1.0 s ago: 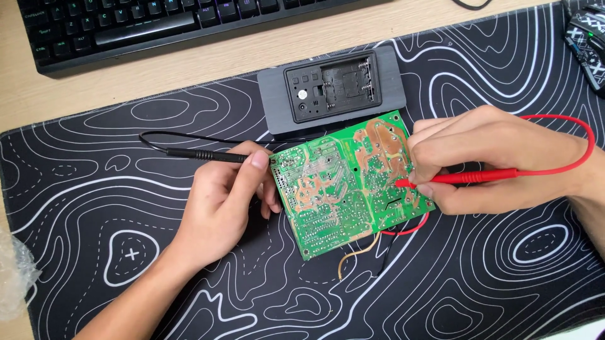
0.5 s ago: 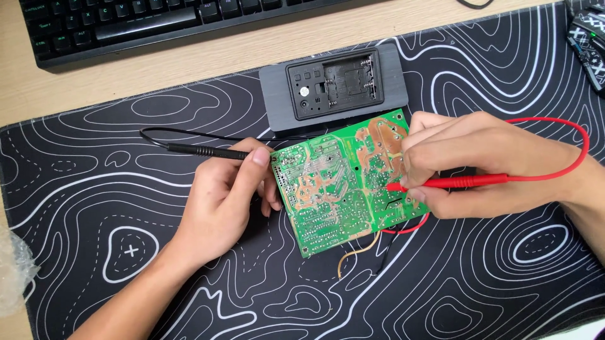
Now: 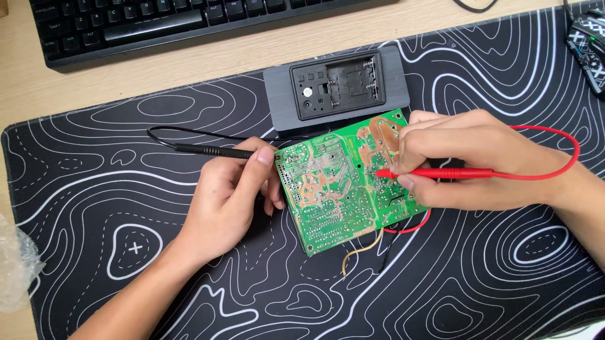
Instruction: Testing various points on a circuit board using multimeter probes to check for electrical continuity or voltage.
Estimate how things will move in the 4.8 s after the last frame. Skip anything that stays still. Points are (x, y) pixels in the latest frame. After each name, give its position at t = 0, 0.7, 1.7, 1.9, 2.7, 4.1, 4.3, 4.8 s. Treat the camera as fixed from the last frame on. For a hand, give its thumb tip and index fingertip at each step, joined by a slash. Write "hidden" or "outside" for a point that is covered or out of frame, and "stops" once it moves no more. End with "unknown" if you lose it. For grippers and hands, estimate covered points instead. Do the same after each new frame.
red multimeter probe: (437, 174) (433, 161) (441, 141) (444, 137) (456, 134) (463, 164) (463, 171) (455, 178)
right hand: (400, 184)/(421, 190) (400, 166)/(418, 171) (411, 151)/(401, 150) (411, 147)/(397, 149) (430, 146)/(408, 147) (433, 172)/(413, 179) (432, 180)/(419, 191) (421, 191)/(409, 197)

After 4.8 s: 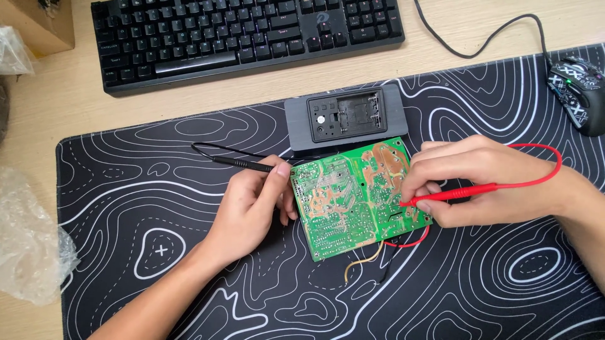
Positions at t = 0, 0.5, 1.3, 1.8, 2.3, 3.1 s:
red multimeter probe: (450, 195) (444, 196) (422, 200) (409, 193) (385, 189) (387, 201)
right hand: (421, 206)/(410, 211) (412, 206)/(404, 211) (395, 213)/(375, 203) (382, 201)/(367, 188) (373, 203)/(359, 183) (377, 206)/(357, 195)

